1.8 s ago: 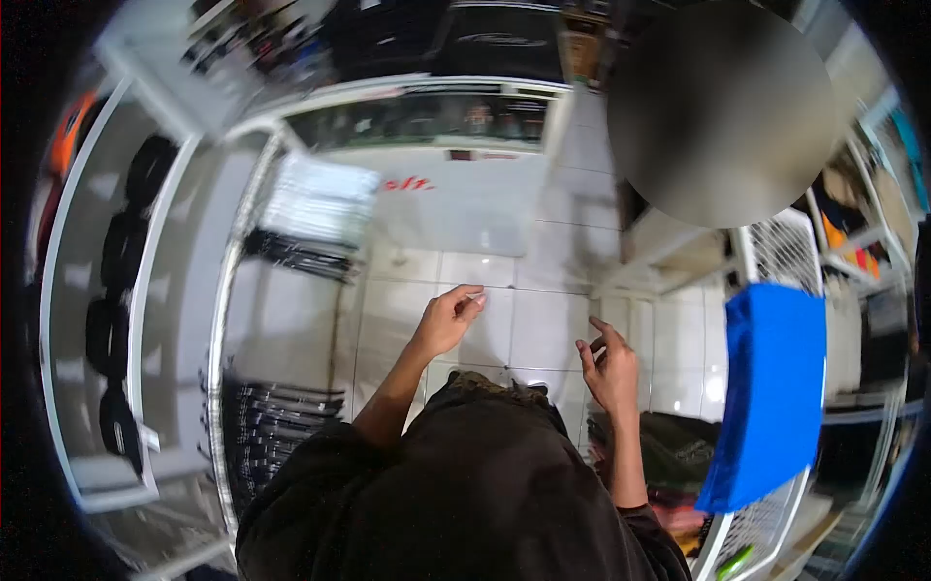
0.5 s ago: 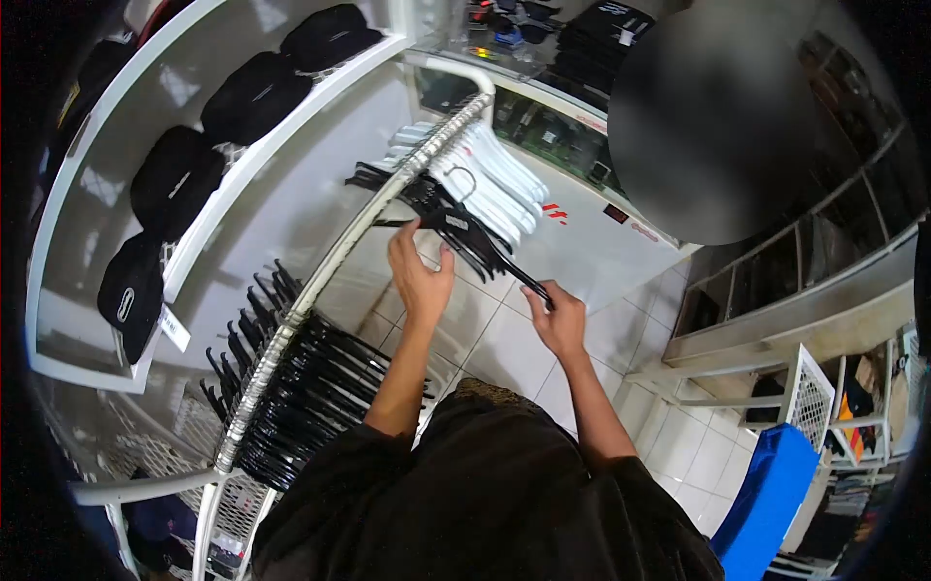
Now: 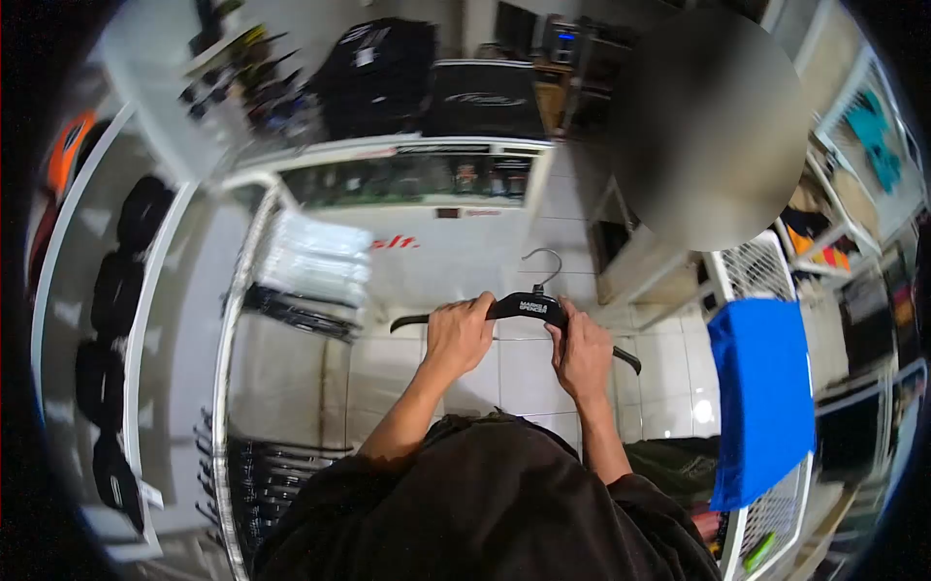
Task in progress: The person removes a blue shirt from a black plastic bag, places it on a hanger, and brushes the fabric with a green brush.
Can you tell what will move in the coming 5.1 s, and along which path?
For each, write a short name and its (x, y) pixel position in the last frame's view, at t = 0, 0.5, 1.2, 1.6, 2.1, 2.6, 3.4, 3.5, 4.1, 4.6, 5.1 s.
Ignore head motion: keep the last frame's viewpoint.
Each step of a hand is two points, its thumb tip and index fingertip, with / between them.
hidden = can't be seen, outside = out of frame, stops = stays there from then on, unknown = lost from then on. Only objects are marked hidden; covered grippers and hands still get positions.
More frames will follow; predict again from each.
black plastic hanger: (529, 306) (704, 345) (746, 432) (724, 435) (696, 398) (735, 471) (742, 473) hidden hidden hidden hidden
left hand: (489, 317)/(486, 307) (684, 353)/(676, 336) (720, 359)/(736, 347) (709, 354)/(738, 350) (728, 327)/(749, 326) (726, 313)/(743, 320) (751, 345)/(759, 341) (750, 354)/(755, 350) (752, 347)/(756, 341) (756, 366)/(755, 353) (753, 368)/(767, 342)
right hand: (549, 326)/(563, 300) (707, 371)/(732, 350) (738, 455)/(760, 453) (714, 457)/(736, 458) (686, 420)/(712, 415) (737, 464)/(752, 472) (759, 434)/(769, 432) (756, 440)/(767, 438) (712, 521)/(719, 528) (756, 425)/(760, 431) (748, 423)/(771, 434)

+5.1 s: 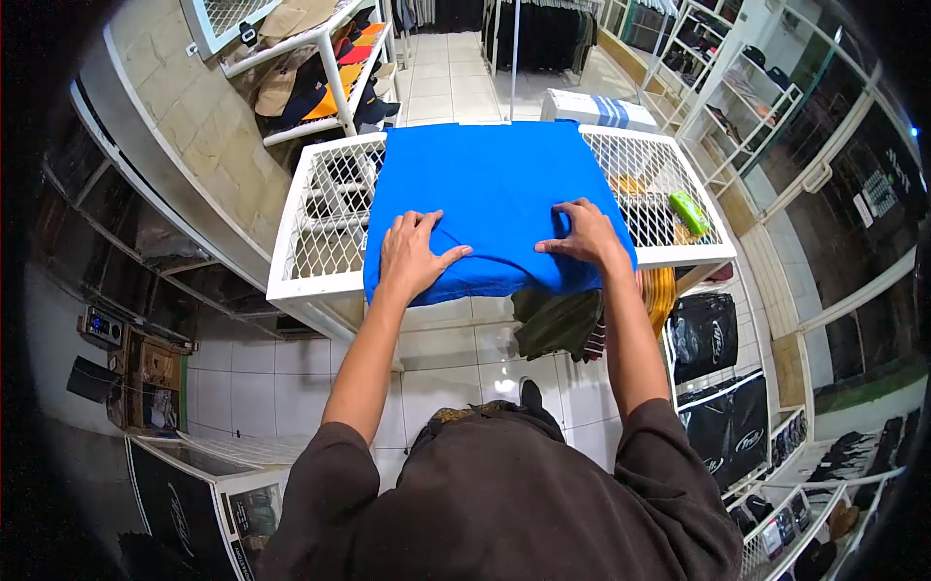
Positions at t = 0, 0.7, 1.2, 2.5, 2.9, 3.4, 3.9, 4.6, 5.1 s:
blue T-shirt: (492, 203) (491, 201) (481, 235) (482, 207) (481, 218) (477, 220) (474, 219) (478, 206) (476, 199)
left hand: (469, 251)/(437, 214) (420, 287)/(421, 261) (405, 336)/(402, 337) (423, 288)/(412, 253) (414, 288)/(406, 289) (442, 256)/(418, 220) (444, 263)/(408, 206) (423, 196)/(424, 185) (427, 194)/(424, 181)
right hand: (537, 253)/(556, 208) (588, 275)/(581, 251) (581, 315)/(596, 319) (560, 277)/(566, 245) (578, 268)/(590, 276) (555, 243)/(575, 219) (557, 253)/(576, 190) (494, 137)/(496, 137) (484, 138)/(492, 139)

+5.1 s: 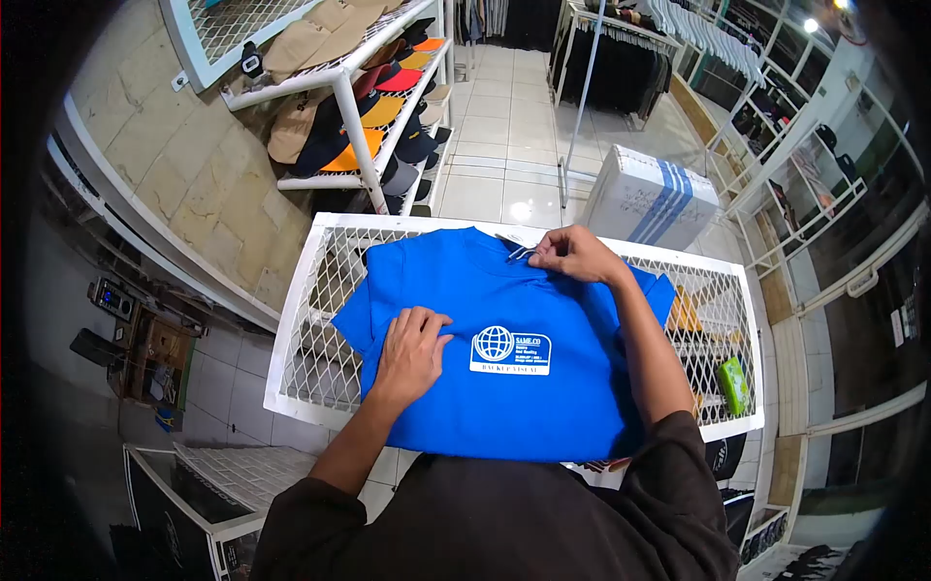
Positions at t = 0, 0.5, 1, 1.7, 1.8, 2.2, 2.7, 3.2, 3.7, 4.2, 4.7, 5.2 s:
black plastic hanger: (519, 253) (523, 231) (581, 236) (683, 520) (709, 513) (768, 516) (762, 505) (767, 508) (760, 519) (740, 506) (729, 492) (683, 494)
blue T-shirt: (505, 354) (504, 355) (496, 415) outside (599, 573) (674, 567) (687, 563) (701, 558) (688, 554) (674, 554) (674, 546) (649, 542)
left hand: (449, 339)/(446, 323) (480, 370)/(477, 352) (473, 403)/(468, 382) (612, 527)/(644, 513) (641, 526)/(678, 505) (731, 527)/(761, 507) (729, 520)/(740, 504) (739, 521)/(745, 505) (731, 530)/(740, 515) (711, 521)/(713, 505) (698, 510)/(695, 498) (691, 502)/(671, 492)
right hand: (532, 263)/(542, 264) (533, 168)/(535, 176) (642, 139)/(625, 134) (652, 553)/(664, 555) (669, 543)/(689, 538) (727, 530)/(750, 513) (736, 536)/(750, 528) (757, 533)/(763, 534) (719, 520)/(728, 512) (699, 531)/(715, 525) (716, 527)/(745, 520) (742, 414)/(753, 393)

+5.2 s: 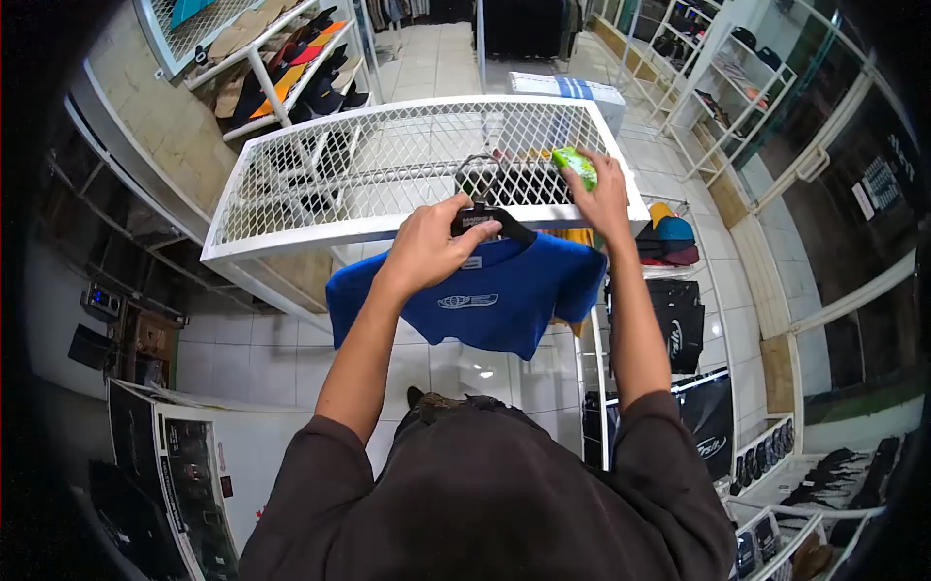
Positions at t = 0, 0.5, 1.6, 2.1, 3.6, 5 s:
black plastic hanger: (479, 219) (382, 233) (291, 278) (242, 280) (227, 338) (307, 356)
blue T-shirt: (473, 299) (409, 308) (309, 350) (270, 335) (221, 324) (295, 370)
green brush: (575, 166) (535, 229) (439, 320) (416, 272) (352, 255) (488, 368)
left hand: (492, 226)/(468, 223) (389, 224)/(385, 244) (286, 271)/(299, 293) (236, 274)/(255, 288) (221, 344)/(226, 330) (300, 358)/(311, 357)
right hand: (568, 169)/(579, 153) (512, 237)/(543, 196) (398, 329)/(416, 313) (372, 281)/(392, 260) (306, 276)/(308, 242) (452, 385)/(474, 363)

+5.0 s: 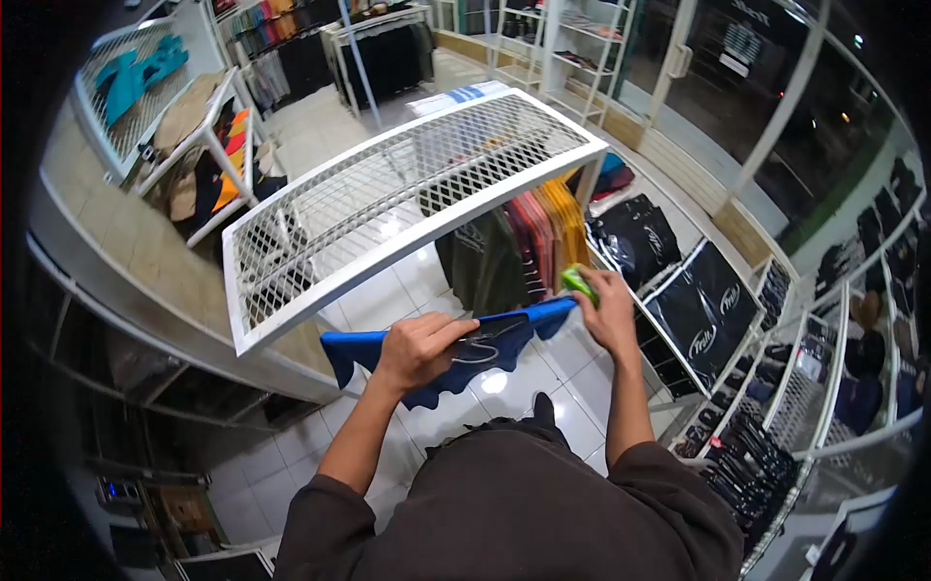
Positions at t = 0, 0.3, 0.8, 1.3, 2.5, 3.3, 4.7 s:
black plastic hanger: (465, 333) (545, 293) (567, 265) (511, 267) (456, 300) (479, 335) (501, 285)
blue T-shirt: (458, 356) (535, 342) (567, 355) (540, 322) (493, 348) (458, 330) (531, 276)
green brush: (580, 283) (627, 327) (593, 336) (667, 268) (585, 259) (601, 239) (568, 145)
left hand: (453, 345)/(475, 325) (541, 302)/(542, 277) (587, 275)/(571, 259) (512, 255)/(506, 282) (481, 308)/(475, 301) (468, 331)/(487, 310) (508, 290)/(504, 273)
right hand: (577, 296)/(582, 270) (615, 340)/(617, 305) (564, 351)/(592, 315) (648, 264)/(688, 253) (576, 276)/(603, 233) (597, 243)/(615, 215) (565, 150)/(568, 133)

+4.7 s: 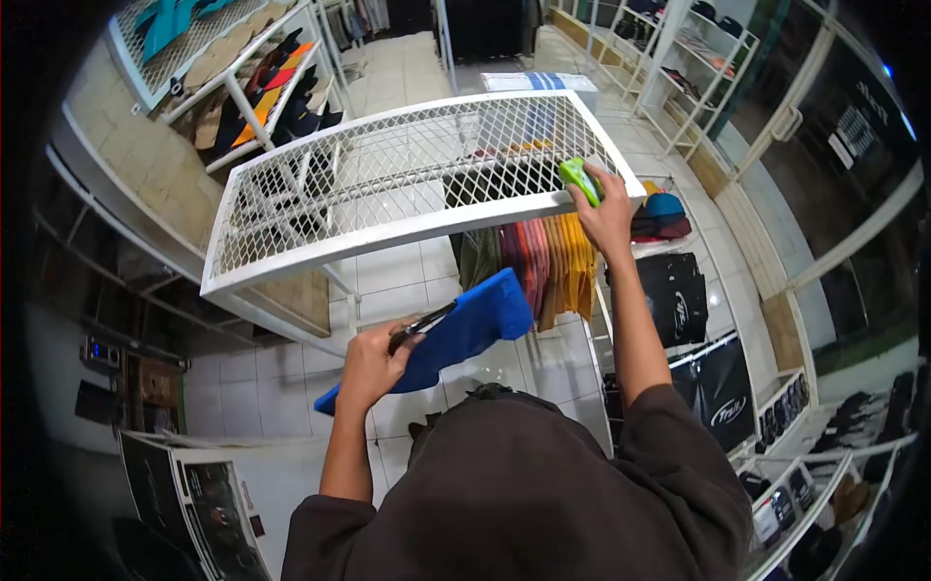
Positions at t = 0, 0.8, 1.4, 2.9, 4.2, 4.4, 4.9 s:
black plastic hanger: (407, 333) (423, 324) (441, 265) (421, 201) hidden hidden hidden
blue T-shirt: (448, 334) (424, 360) (457, 317) (439, 269) (481, 279) stops
green brush: (580, 182) (554, 156) stops
left hand: (413, 340)/(417, 321) (441, 330)/(425, 307) (449, 296)/(438, 289) (448, 271)/(437, 257) (490, 300)/(487, 289) (499, 336)/(502, 330) (600, 320)/(599, 320)
right hand: (573, 187)/(588, 166) (452, 360)/(454, 342) (449, 316)/(450, 303) (494, 262)/(498, 251) (511, 305)/(516, 286) (534, 353)/(541, 338) (623, 338)/(629, 331)

